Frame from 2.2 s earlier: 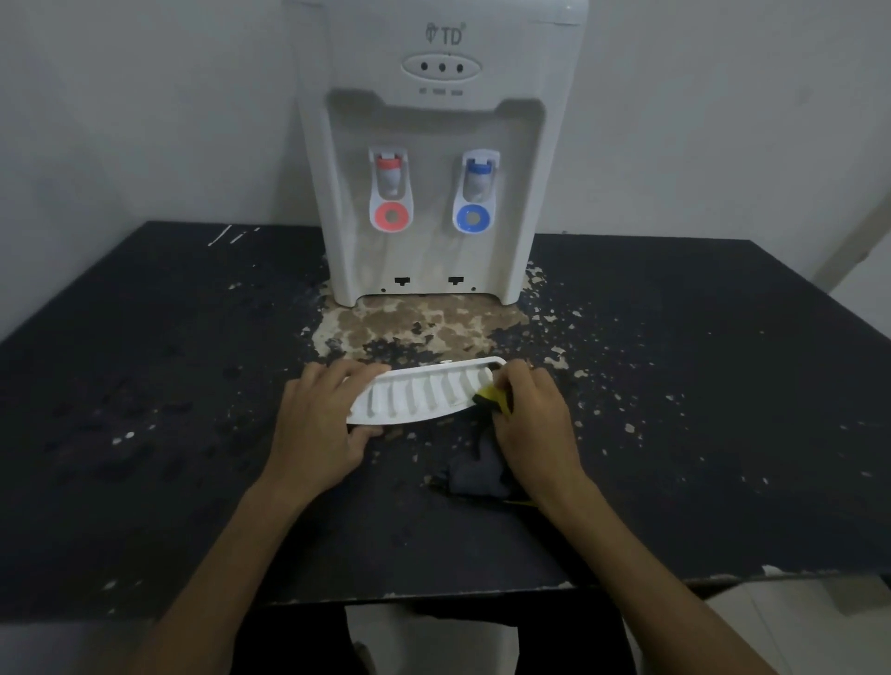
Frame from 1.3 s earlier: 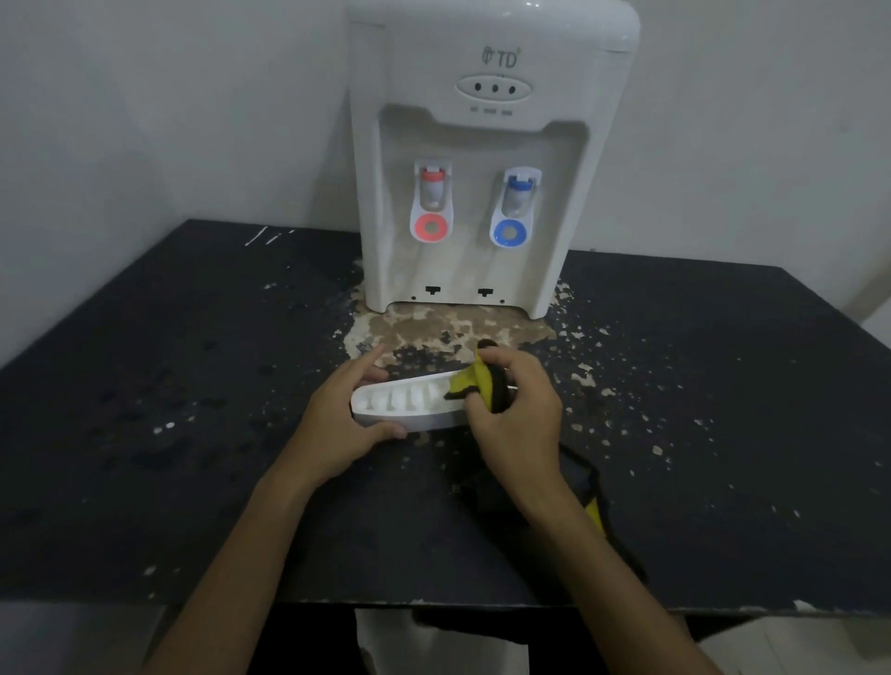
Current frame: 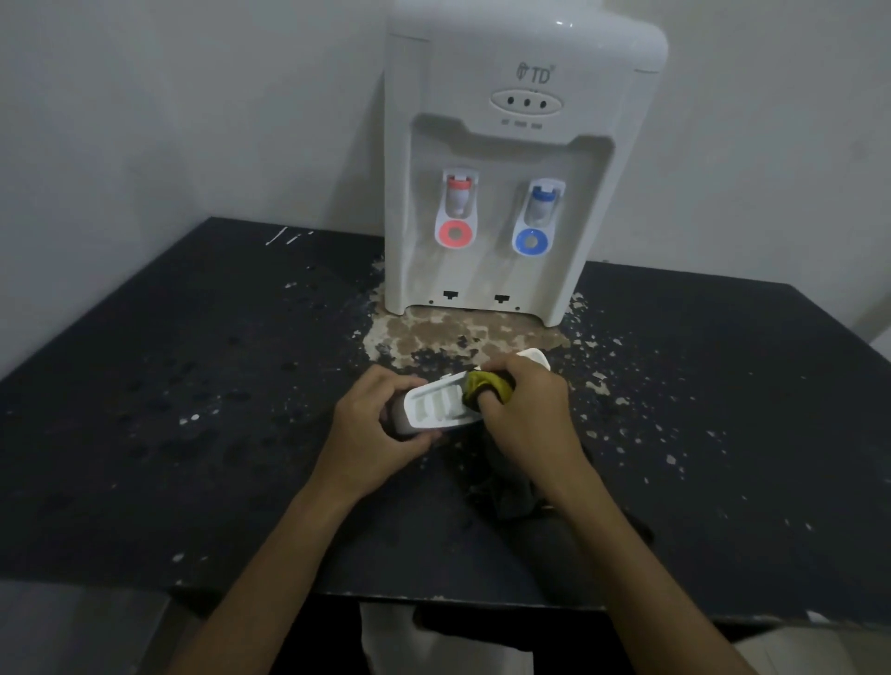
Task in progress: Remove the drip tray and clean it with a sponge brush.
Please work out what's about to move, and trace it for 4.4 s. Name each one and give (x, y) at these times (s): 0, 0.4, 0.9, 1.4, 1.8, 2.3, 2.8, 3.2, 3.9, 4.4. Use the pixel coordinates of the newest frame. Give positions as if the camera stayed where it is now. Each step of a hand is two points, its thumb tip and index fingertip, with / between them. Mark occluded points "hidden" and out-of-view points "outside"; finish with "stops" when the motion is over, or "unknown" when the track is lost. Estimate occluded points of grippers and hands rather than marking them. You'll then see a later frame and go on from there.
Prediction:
gray and yellow cleaning cloth: (515, 476) (516, 484) (511, 480) (516, 487) (509, 486) (571, 472) (515, 479) (536, 460) (522, 471) (534, 458)
left hand: (437, 434)/(428, 383) (446, 443)/(436, 386) (450, 447)/(442, 393) (459, 445)/(443, 390) (454, 449)/(442, 391) (449, 436)/(439, 391) stops
right hand: (486, 383)/(480, 369) (472, 398)/(464, 373) (482, 385)/(473, 385) (473, 404)/(460, 393) (479, 387)/(468, 383) (449, 417)/(441, 411) (486, 375)/(481, 375) (534, 348)/(533, 345) (504, 374)/(494, 369) (545, 347)/(535, 350)

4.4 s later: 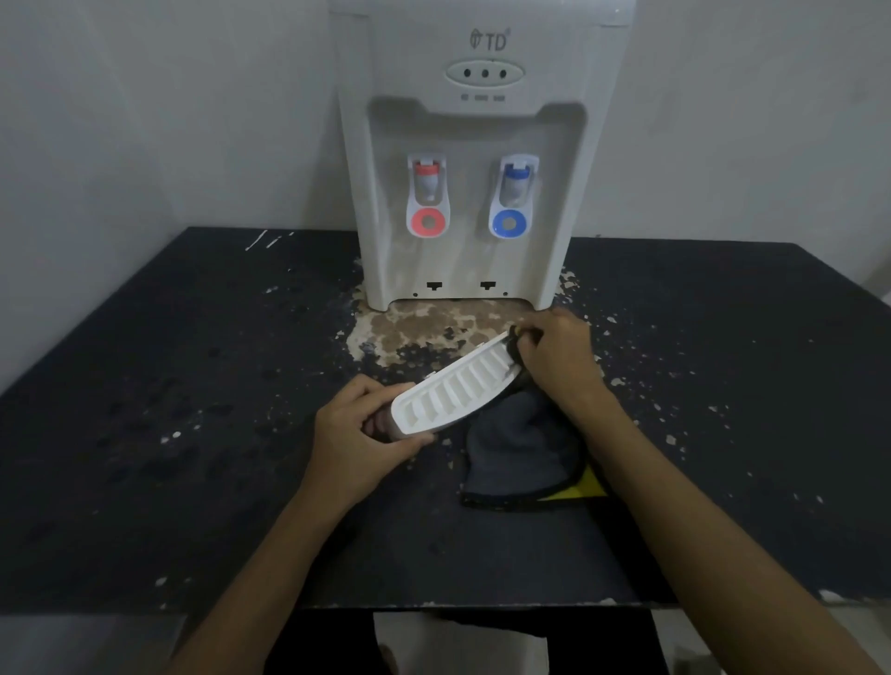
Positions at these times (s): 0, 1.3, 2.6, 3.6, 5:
white plastic drip tray: (458, 385) (451, 383) (450, 387) (454, 385) (443, 372)
gray and yellow cleaning cloth: (529, 448) (484, 508) (526, 454) (506, 454) (483, 473)
left hand: (432, 439)/(417, 380) (424, 434)/(410, 389) (423, 434)/(409, 385) (425, 434)/(411, 390) (400, 389)/(397, 387)
right hand: (533, 333)/(523, 336) (464, 404)/(454, 401) (518, 333)/(504, 337) (515, 358)/(512, 360) (480, 389)/(467, 355)

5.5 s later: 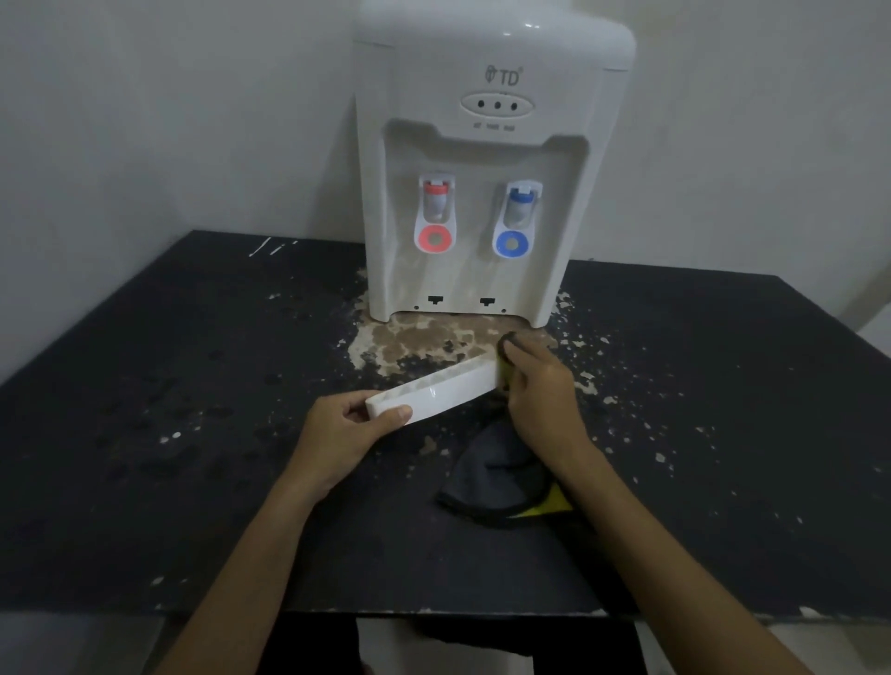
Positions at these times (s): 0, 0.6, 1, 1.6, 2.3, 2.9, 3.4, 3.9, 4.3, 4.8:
left hand: (405, 409)/(398, 392) (415, 442)/(407, 400) (414, 441)/(407, 396) (382, 394)/(379, 358) (391, 395)/(387, 360) (393, 402)/(389, 362) (394, 404)/(390, 366) (393, 406)/(392, 370) (390, 411)/(387, 375) (390, 404)/(385, 365)
right hand: (526, 377)/(509, 351) (534, 377)/(508, 373) (523, 382)/(504, 372) (537, 385)/(551, 361) (557, 397)/(576, 374) (489, 366)/(482, 356) (491, 373)/(493, 357) (468, 378)/(482, 366) (467, 394)/(483, 376) (472, 397)/(487, 372)

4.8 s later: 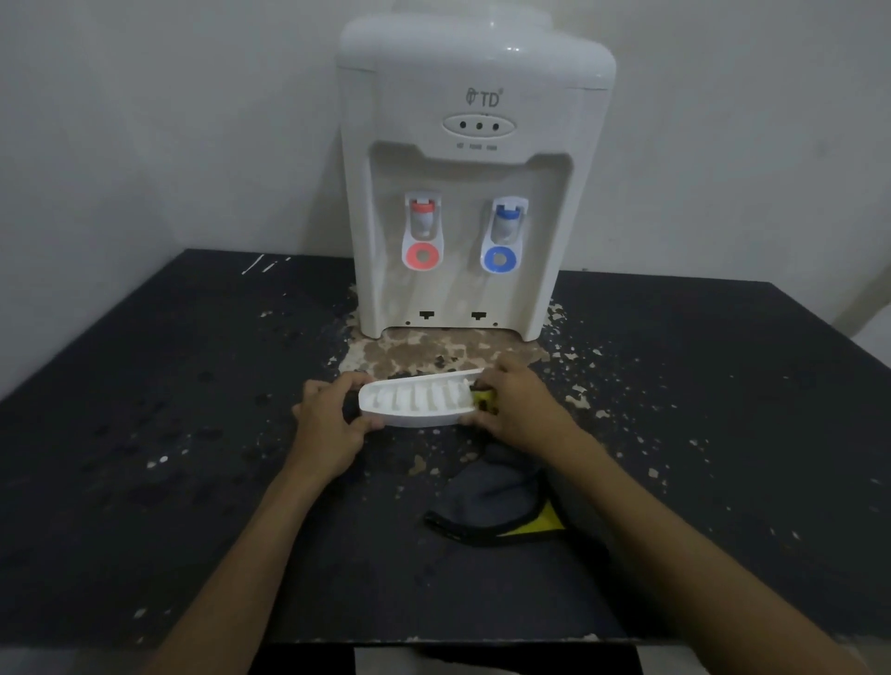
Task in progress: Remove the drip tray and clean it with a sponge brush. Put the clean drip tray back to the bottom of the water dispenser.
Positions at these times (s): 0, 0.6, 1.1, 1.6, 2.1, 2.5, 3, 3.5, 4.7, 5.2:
white plastic drip tray: (443, 397) (446, 396) (448, 395) (450, 370) (450, 325) (453, 321) (450, 323) (451, 326) (462, 334) (456, 334)
left hand: (380, 422)/(374, 384) (378, 419)/(375, 379) (376, 406)/(375, 369) (378, 379)/(366, 347) (386, 334)/(370, 311) (388, 326)/(377, 309) (396, 342)/(395, 305) (398, 362)/(402, 330) (423, 342)/(424, 317) (402, 352)/(407, 342)
right hand: (461, 414)/(476, 388) (535, 367)/(552, 357) (550, 396)/(568, 383) (513, 375)/(528, 371) (516, 326)/(526, 318) (518, 321)/(523, 321) (506, 341)/(510, 308) (495, 333)/(487, 308) (516, 342)/(506, 325) (495, 334)/(492, 326)

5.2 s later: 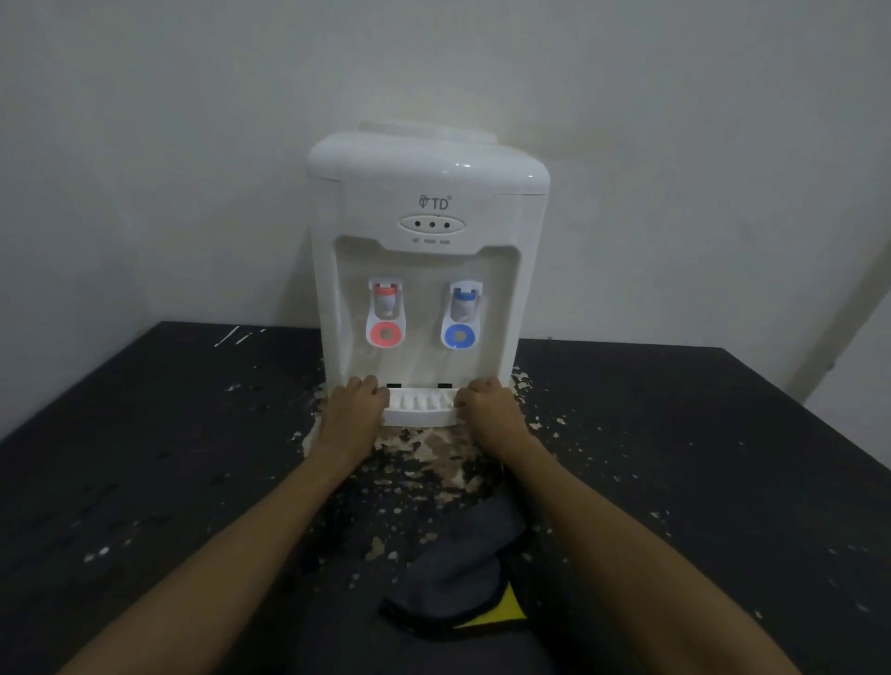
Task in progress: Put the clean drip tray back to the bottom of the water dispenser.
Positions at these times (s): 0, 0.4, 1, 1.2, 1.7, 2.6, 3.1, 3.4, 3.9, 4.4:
left hand: (367, 426)/(373, 415) (367, 431)/(373, 414) (379, 411)/(382, 400) (382, 405)/(384, 396) (385, 404)/(386, 392) (366, 380)/(339, 377) (379, 389)/(336, 374) (379, 387)/(338, 374) (379, 387)/(340, 373) (372, 394)/(343, 380)
right hand: (459, 406)/(457, 398) (459, 414)/(459, 404) (460, 413)/(460, 390) (464, 413)/(455, 385) (465, 401)/(463, 377) (462, 381)/(482, 398) (459, 386)/(483, 397) (454, 388)/(473, 396) (475, 398)/(484, 400) (479, 393)/(488, 393)

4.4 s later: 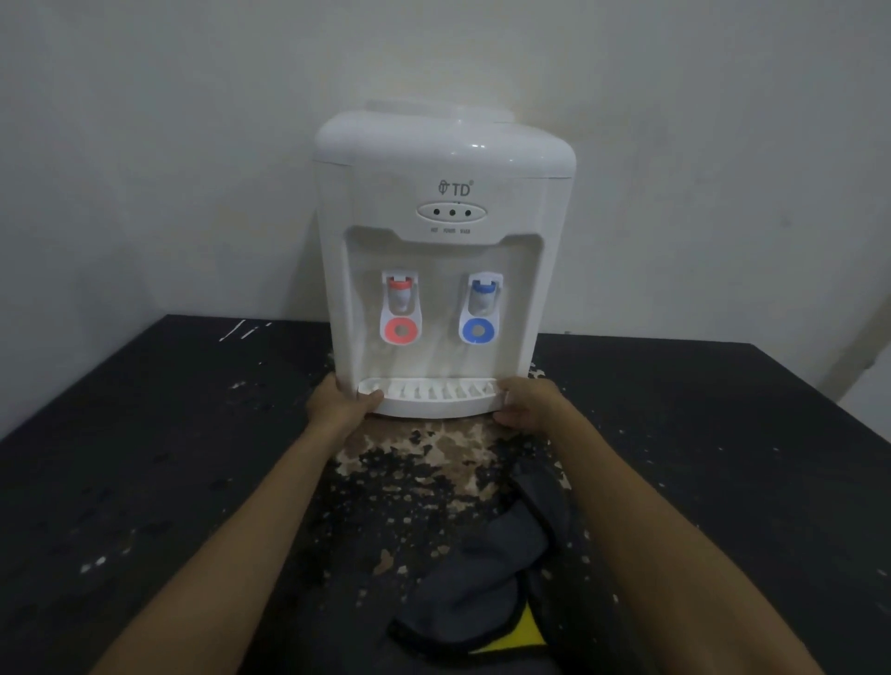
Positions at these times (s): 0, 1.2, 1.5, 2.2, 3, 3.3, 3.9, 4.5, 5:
gray and yellow cleaning cloth: (477, 576) (509, 519) (522, 473) (534, 474) (516, 482) (542, 480) (580, 489) (625, 480) (652, 386)
left hand: (381, 393)/(351, 378) (501, 460)/(519, 459) (522, 400)/(515, 397) (525, 396)/(530, 396) (511, 408)/(516, 405) (510, 406)/(493, 384) (551, 432)/(564, 420) (588, 426)/(610, 380) (614, 334)/(619, 339)
right hand: (493, 393)/(503, 392) (573, 444)/(548, 431) (548, 420)/(525, 455) (560, 405)/(537, 415) (584, 393)/(563, 424) (602, 426)/(584, 429) (648, 422)/(618, 415) (673, 435)/(660, 408) (683, 360)/(695, 357)

